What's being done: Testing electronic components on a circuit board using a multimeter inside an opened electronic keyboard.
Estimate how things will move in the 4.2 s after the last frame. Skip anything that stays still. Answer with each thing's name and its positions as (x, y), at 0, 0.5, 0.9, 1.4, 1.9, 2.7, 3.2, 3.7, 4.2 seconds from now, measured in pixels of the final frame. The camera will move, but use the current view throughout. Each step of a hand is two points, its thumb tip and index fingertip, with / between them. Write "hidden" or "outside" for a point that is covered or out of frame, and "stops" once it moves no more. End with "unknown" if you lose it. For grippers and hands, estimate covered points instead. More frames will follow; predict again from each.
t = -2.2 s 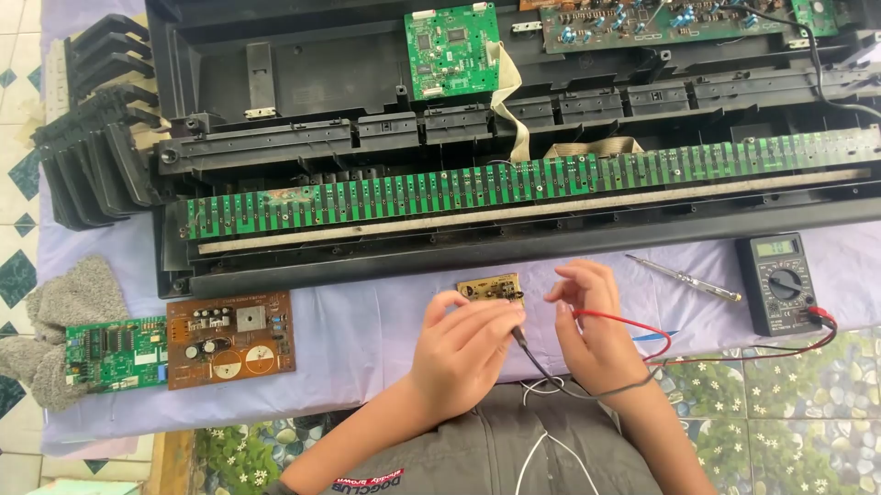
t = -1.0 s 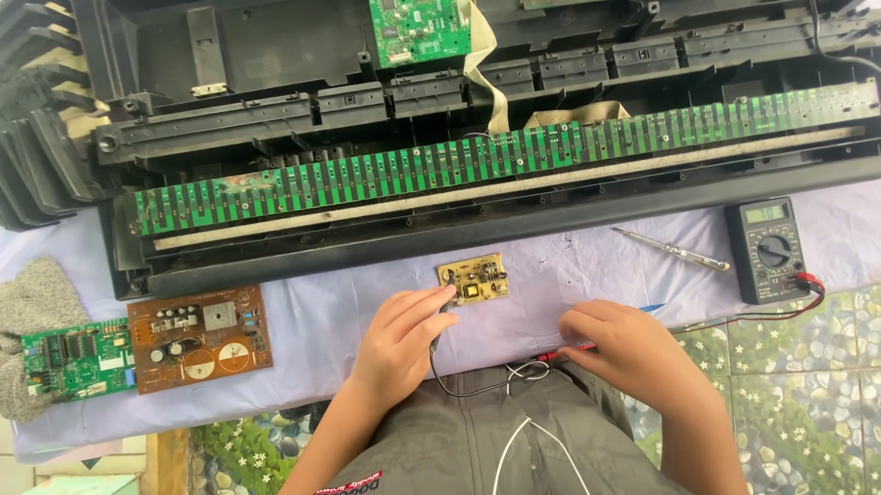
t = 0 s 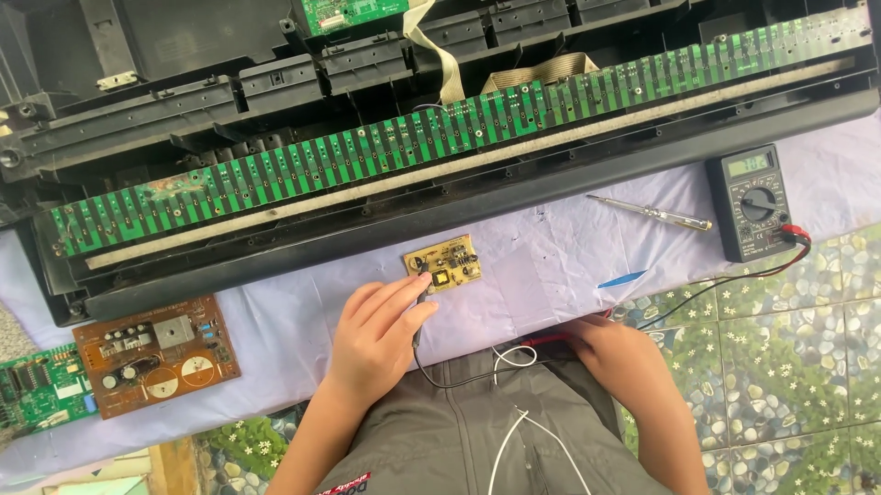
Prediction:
red multimeter probe: (553, 338) (637, 315) (510, 288) (510, 253) (499, 253) (479, 262) (476, 261) (494, 254) (502, 281)
black multimeter probe: (418, 307) (392, 315) (377, 310) (380, 311) (415, 302) (427, 303) (421, 303) (392, 293) (385, 280)
left hand: (405, 307)/(429, 309) (395, 301)/(406, 301) (389, 297)/(396, 296) (394, 298)/(404, 300) (427, 292)/(438, 289) (428, 292)/(444, 290) (426, 289)/(443, 285) (404, 286)/(419, 284) (398, 277)/(410, 280)
right hand: (579, 340)/(561, 334) (632, 353)/(628, 352) (544, 345)/(526, 330) (590, 218)/(549, 234) (517, 253)/(515, 248) (474, 270)/(479, 270) (473, 268)/(476, 271) (500, 254)/(498, 252) (466, 272)/(464, 241)

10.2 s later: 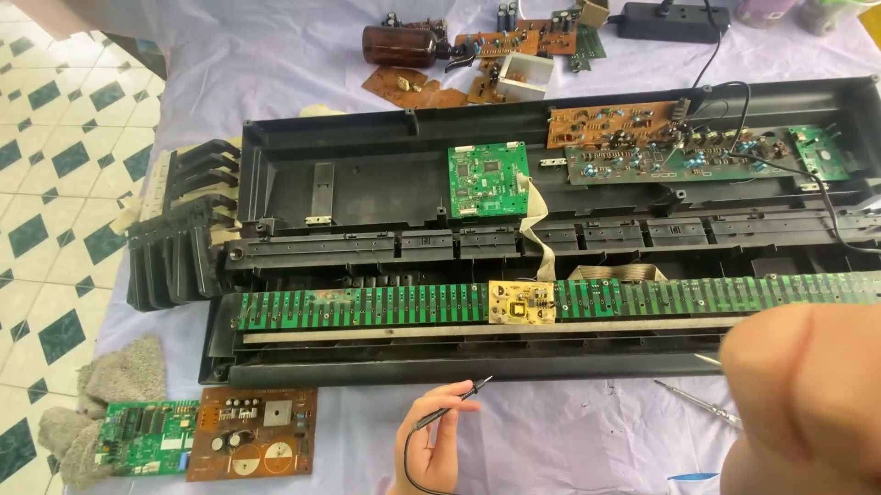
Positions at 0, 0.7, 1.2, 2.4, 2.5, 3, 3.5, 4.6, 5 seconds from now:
black multimeter probe: (449, 406) (509, 315) (505, 311) (511, 317) (510, 319) (510, 320) (512, 320) (515, 326) (515, 327)
left hand: (446, 410)/(459, 404) (512, 321)/(527, 306) (510, 311)/(527, 302) (525, 312)/(536, 311) (525, 312)/(537, 311) (523, 312)/(537, 312) (512, 321)/(533, 310) (519, 325)/(532, 317) (521, 325)/(532, 317)

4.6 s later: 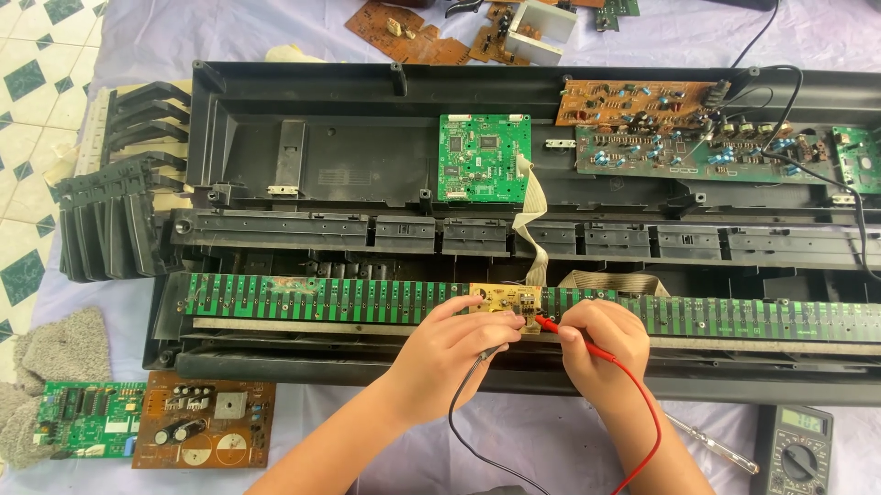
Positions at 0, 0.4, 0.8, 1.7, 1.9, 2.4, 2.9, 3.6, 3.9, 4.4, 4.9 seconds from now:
red multimeter probe: (563, 334) (565, 334) (564, 334) (559, 338) (558, 337) (556, 335) (557, 340) (569, 350) (564, 348) (565, 347) (565, 357)
right hand: (568, 326)/(570, 338) (576, 324)/(574, 342) (575, 327)/(572, 339) (570, 353)/(562, 347) (569, 344)/(561, 346) (564, 343)/(558, 348) (572, 340)/(563, 349) (594, 336)/(576, 360) (579, 335)/(567, 356) (585, 332)/(572, 357) (585, 348)/(576, 367)

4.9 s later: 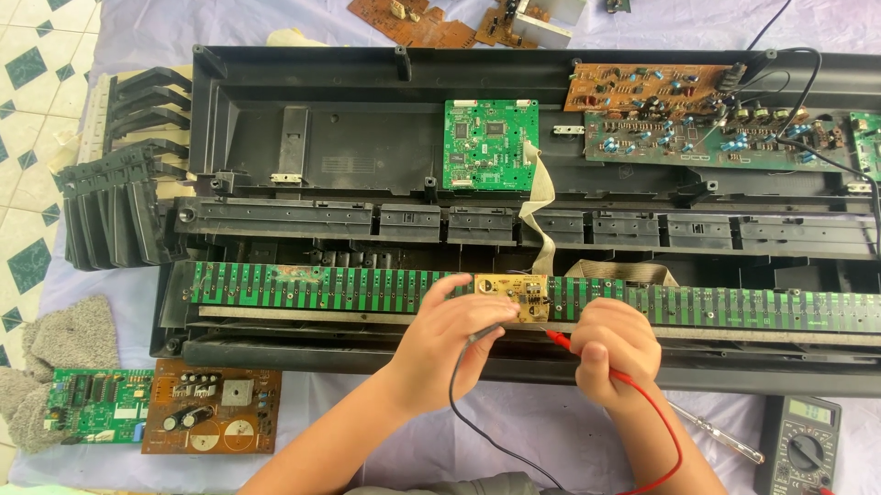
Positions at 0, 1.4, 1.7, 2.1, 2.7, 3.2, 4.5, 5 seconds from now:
red multimeter probe: (571, 348) (528, 319) (512, 332) (501, 333) (504, 317) stops
black multimeter probe: (487, 330) (445, 299) (455, 306) (453, 298) (448, 302) (459, 297) stops
left hand: (495, 326)/(509, 318) (462, 297)/(476, 286) (459, 300)/(483, 293) (459, 293)/(475, 284) (459, 295)/(475, 291) (465, 298)/(480, 293) stops
right hand: (593, 339)/(583, 358) (536, 308)/(536, 320) (527, 351)/(531, 345) (499, 325)/(526, 344) (529, 340)/(521, 332) (519, 338)/(519, 332) (509, 341)/(519, 329) (509, 329)/(514, 327)

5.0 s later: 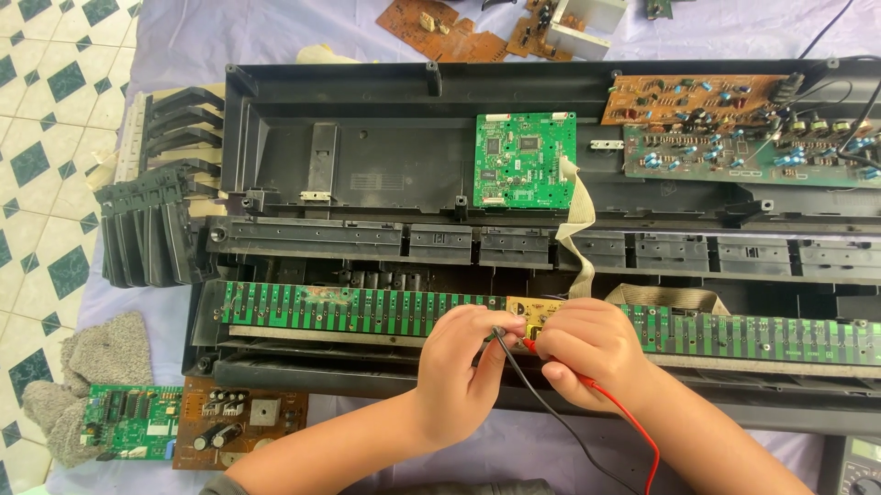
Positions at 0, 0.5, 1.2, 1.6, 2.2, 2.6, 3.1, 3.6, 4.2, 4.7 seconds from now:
red multimeter probe: (548, 357) (552, 371) (555, 375) (553, 373) (552, 375) (554, 377) (557, 378) (560, 386) (567, 344) (558, 336)
right hand: (552, 369)/(554, 361) (553, 378)/(557, 369) (554, 388)/(554, 371) (551, 389)/(549, 368) (549, 391)/(551, 369) (552, 398)/(552, 371) (557, 403)/(559, 376) (562, 407)/(562, 379) (580, 319)/(582, 351) (549, 313)/(554, 337)

